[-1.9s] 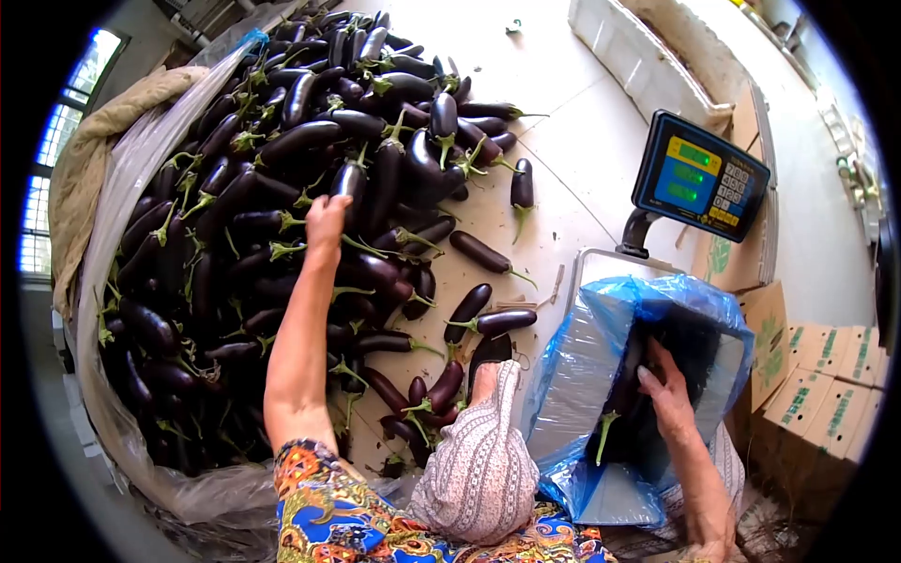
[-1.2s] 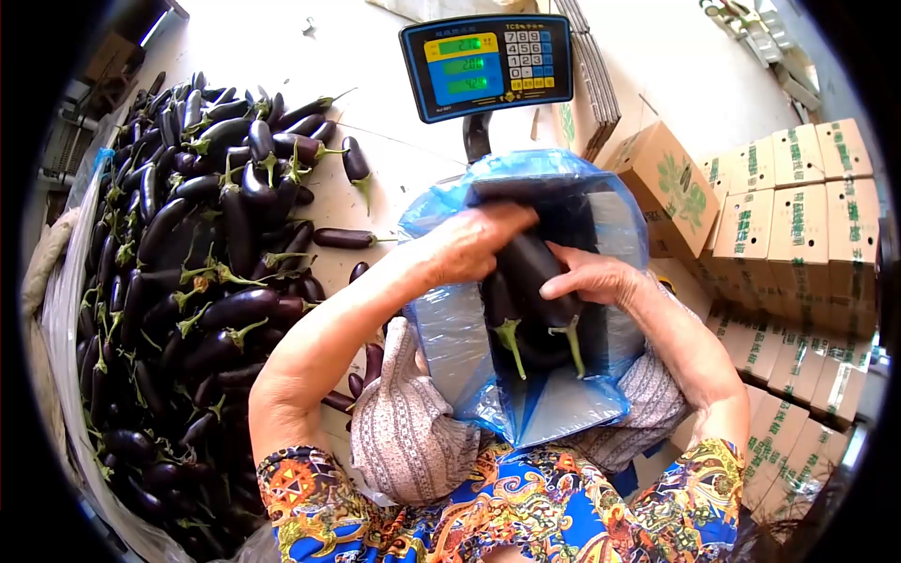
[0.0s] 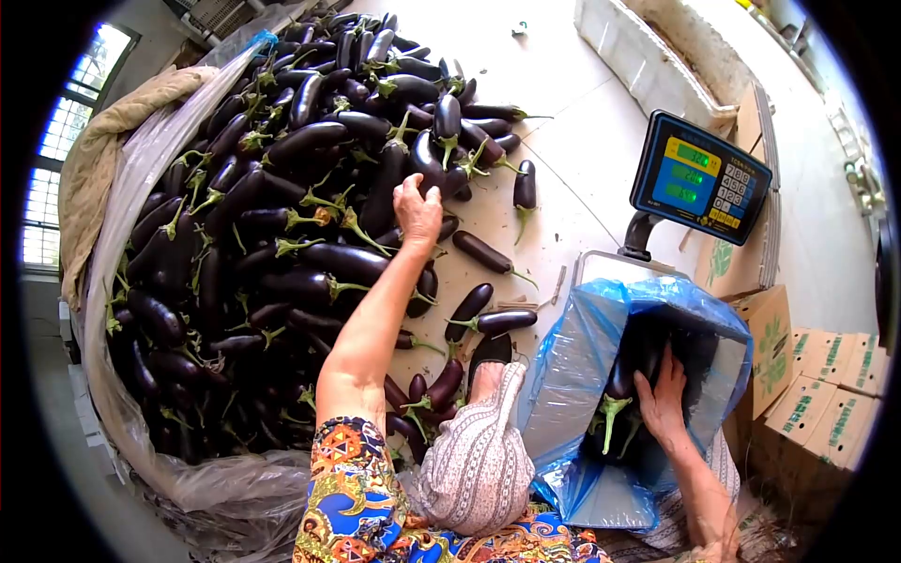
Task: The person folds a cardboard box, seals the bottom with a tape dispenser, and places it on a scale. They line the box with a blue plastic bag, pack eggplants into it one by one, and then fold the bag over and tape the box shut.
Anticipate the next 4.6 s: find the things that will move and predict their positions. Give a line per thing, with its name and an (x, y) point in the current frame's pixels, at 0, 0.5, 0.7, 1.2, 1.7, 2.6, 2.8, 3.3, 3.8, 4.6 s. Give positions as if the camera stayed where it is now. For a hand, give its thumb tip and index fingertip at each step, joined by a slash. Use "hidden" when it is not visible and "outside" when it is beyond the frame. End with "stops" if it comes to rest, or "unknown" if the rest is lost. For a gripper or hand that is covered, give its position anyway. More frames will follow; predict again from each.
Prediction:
eggplant with thick green stem: (621, 373) (621, 373) (621, 373) (621, 373) (621, 373) (617, 391) (617, 393) (617, 384) (626, 389) (621, 375)
curved dark eggplant: (427, 166) (447, 168) (453, 198) (645, 374) (648, 386) (654, 400) (655, 402) (656, 400) hidden hidden
left hand: (434, 189)/(422, 177) (459, 178)/(461, 166) (462, 214)/(454, 182) (650, 399)/(698, 401) (645, 396)/(677, 384) (625, 402)/(649, 393) (626, 401)/(650, 393) (610, 412)/(635, 397) (599, 455)/(618, 440) (598, 441)/(600, 432)
right hand: (637, 378)/(668, 343) (644, 381)/(669, 343) (650, 377)/(670, 343) (705, 338)/(670, 349) (674, 354)/(689, 347) (670, 380)/(684, 360) (670, 403)/(682, 362) (651, 394)/(667, 358) (637, 398)/(659, 355) (642, 403)/(659, 364)

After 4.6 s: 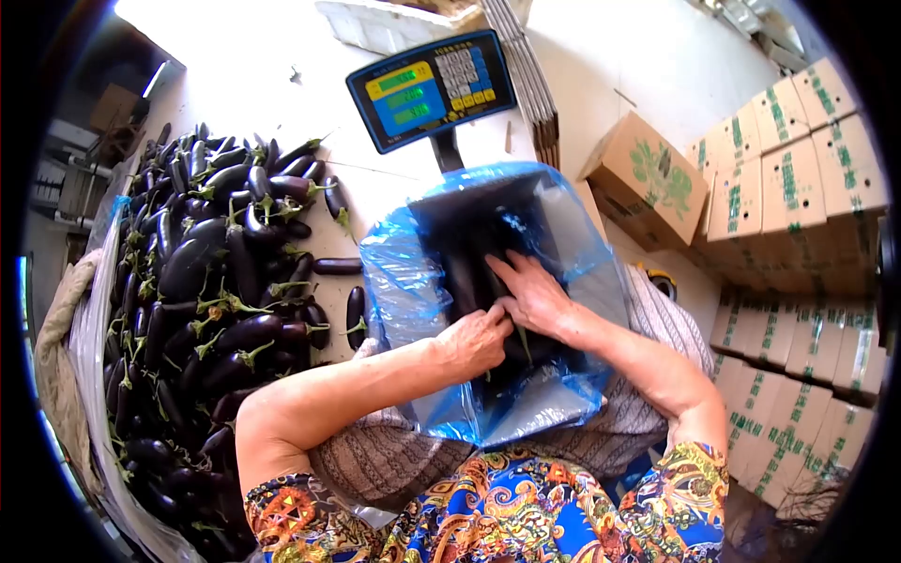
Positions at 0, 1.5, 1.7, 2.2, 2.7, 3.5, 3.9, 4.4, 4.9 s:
curved dark eggplant: hidden (507, 269) (513, 270) (534, 285) (508, 257) (281, 360) (333, 424) stops
left hand: (483, 357)/(482, 348) (333, 326)/(333, 315) (361, 385)/(364, 379) (376, 404)/(377, 396) (362, 397)/(362, 390) (309, 372)/(284, 345) (350, 423)/(335, 422) (214, 421)/(197, 417) (201, 412)/(209, 396)
right hand: (502, 300)/(493, 257) (526, 274)/(526, 254) (530, 304)/(512, 274) (532, 340)/(535, 313) (556, 275)/(554, 265) (464, 302)/(469, 269) (484, 337)/(497, 283) (484, 337)/(498, 285) (480, 344)/(485, 283)

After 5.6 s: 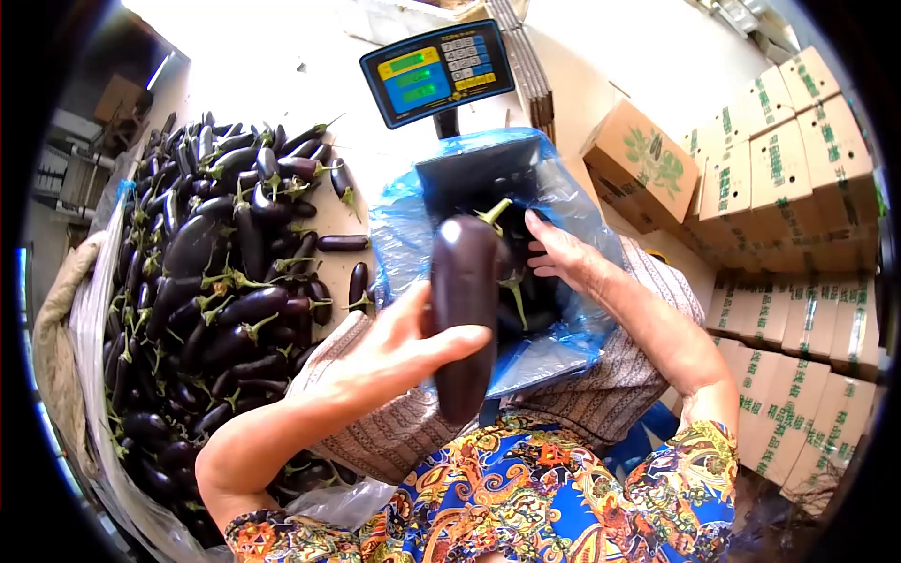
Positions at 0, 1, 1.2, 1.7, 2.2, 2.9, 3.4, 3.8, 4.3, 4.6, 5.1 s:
blue plastic bag: (500, 260) (500, 260) (500, 260) (500, 260) (491, 259) (489, 284) (484, 300) (512, 320) (513, 335) (526, 313) (499, 309)
long purple eggplant: (463, 312) (540, 284) (543, 291) stops
left hand: (491, 333)/(468, 295) (522, 299)/(525, 270) (470, 265)/(477, 238) (384, 204)/(363, 183) (398, 188)/(400, 182) (379, 207)/(369, 172) (356, 238)/(354, 246) (425, 332)/(388, 285) (451, 423)/(457, 435) (446, 376)/(434, 372) (403, 343)/(413, 336)
right hand: (523, 212)/(527, 226) (536, 269)/(533, 243) (573, 211)/(575, 191) (576, 172)/(582, 162) (534, 162)/(529, 146) (564, 274)/(565, 247) (586, 308)/(586, 299) (610, 310)/(619, 288) (608, 360)/(604, 356) (647, 319)/(643, 316) (549, 324)/(538, 306)

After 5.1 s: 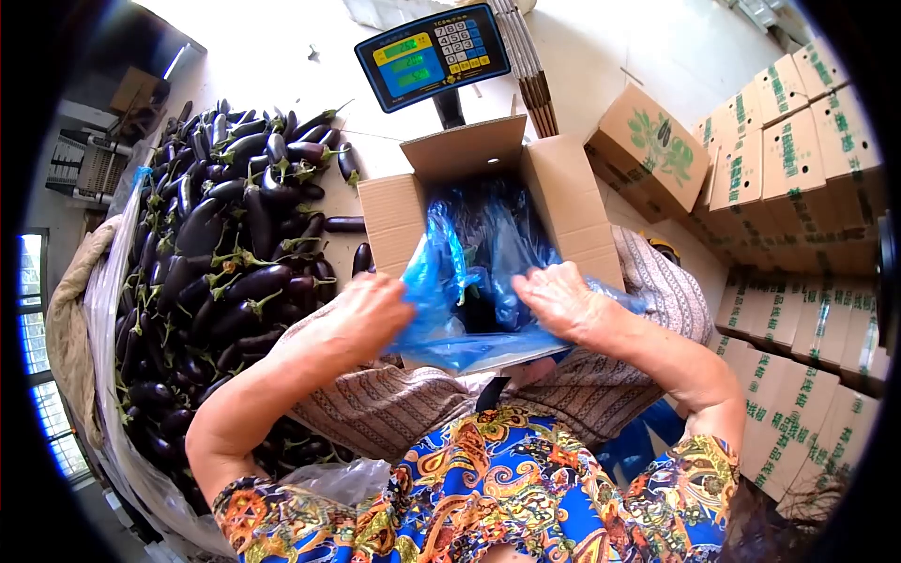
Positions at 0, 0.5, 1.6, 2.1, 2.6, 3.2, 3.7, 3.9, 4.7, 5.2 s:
blue plastic bag: (486, 289) (480, 270) (464, 250) stops
long purple eggplant: (538, 275) (538, 275) (548, 263) (544, 263) (544, 259) (531, 264) (575, 258) (589, 259) (597, 275) (600, 280)
large glossy eggplant: (230, 322) (230, 322) (230, 322) (230, 322) (230, 322) (239, 279) (484, 295) (517, 259) (531, 266) (533, 277)
left hand: (386, 317)/(397, 312) (442, 295)/(463, 258) (317, 327)/(320, 320) (294, 359)/(292, 354) (260, 316)/(247, 297) (169, 268)/(174, 238) (498, 208)/(503, 223) (519, 182)/(505, 208) (536, 232)/(494, 234) (538, 235)/(519, 212)
right hand: (538, 307)/(527, 288) (609, 177)/(609, 148) (524, 212)/(522, 204) (520, 217)/(525, 203) (511, 212)/(518, 207) (510, 190)/(521, 206) (560, 184)/(560, 197) (574, 178)/(577, 199) (571, 197)/(577, 215) (575, 205)/(577, 216)

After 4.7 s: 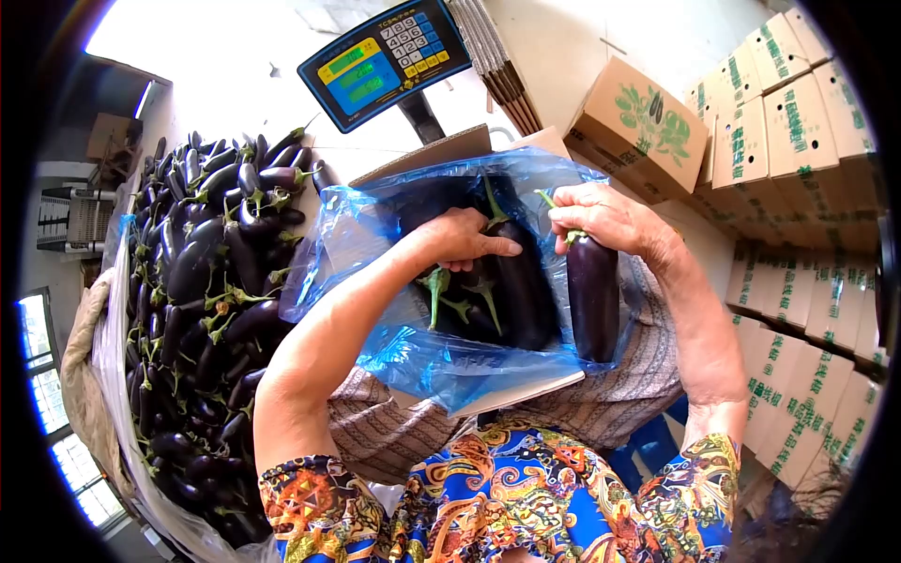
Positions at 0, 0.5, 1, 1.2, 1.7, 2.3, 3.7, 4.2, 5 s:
blue plastic bag: (458, 281) (458, 281) (458, 281) (458, 281) (444, 279) (456, 292) (462, 305) (468, 295) (471, 298)
long purple eggplant: (593, 298) (596, 305) (573, 261) (397, 241) (198, 368) hidden hidden hidden hidden
left hand: (522, 249)/(477, 254) (527, 247)/(504, 223) (558, 329)/(554, 215) (393, 302)/(374, 206) (210, 373)/(184, 373) (230, 321)/(215, 308) (356, 258)/(363, 251) (355, 243)/(356, 230) (355, 241)/(351, 230)
right hand: (555, 215)/(564, 233) (560, 226)/(565, 236) (634, 147)/(607, 171) (594, 124)/(560, 95) (521, 187)/(522, 129) (509, 323)/(510, 325) (470, 347)/(458, 338) (465, 356)/(469, 353) (434, 301)/(409, 266)

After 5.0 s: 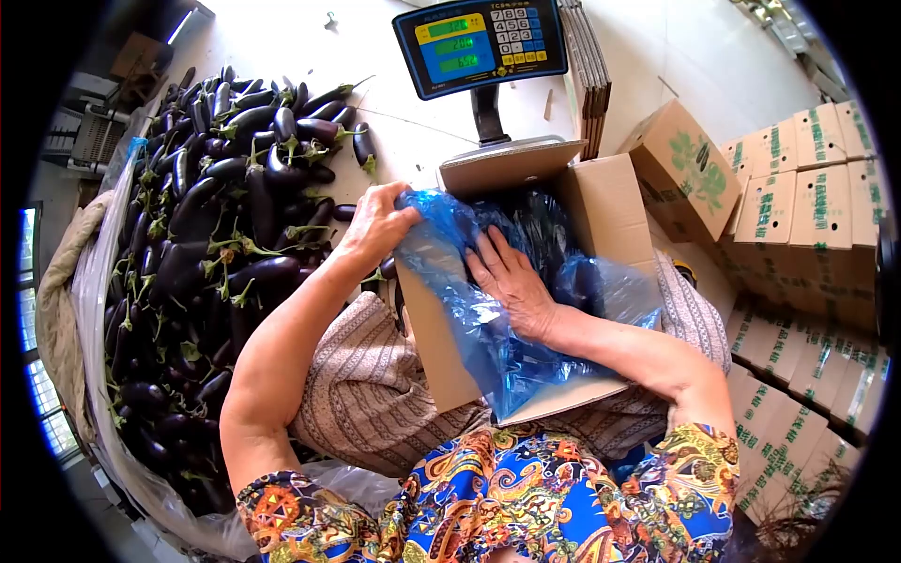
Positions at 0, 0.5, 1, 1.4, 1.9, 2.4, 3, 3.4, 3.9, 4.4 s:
cardboard box: (524, 281) (524, 281) (524, 281) (524, 281) (524, 281) (524, 281) (524, 281) (524, 281) (540, 289) (529, 289)
blue plastic bag: (510, 296) (515, 303) (558, 309) (559, 309) (545, 301) (530, 291) (522, 282) (521, 277) (526, 278) (525, 288)
left hand: (423, 213)/(414, 201) (416, 205)/(424, 188) (530, 380)/(570, 350) (529, 310)/(541, 304) (563, 288)/(593, 261) (541, 245)/(554, 233) (502, 249)/(513, 241) (486, 221)/(496, 212) (477, 189)/(491, 156) (474, 259)/(491, 234)
right hand: (483, 292)/(468, 252) (510, 311)/(489, 287) (627, 306)/(637, 270) (608, 305)/(616, 261) (592, 383)/(601, 344) (535, 278)/(527, 260) (558, 318)/(554, 298) (523, 259)/(506, 243) (540, 231)/(532, 226) (542, 299)/(555, 262)

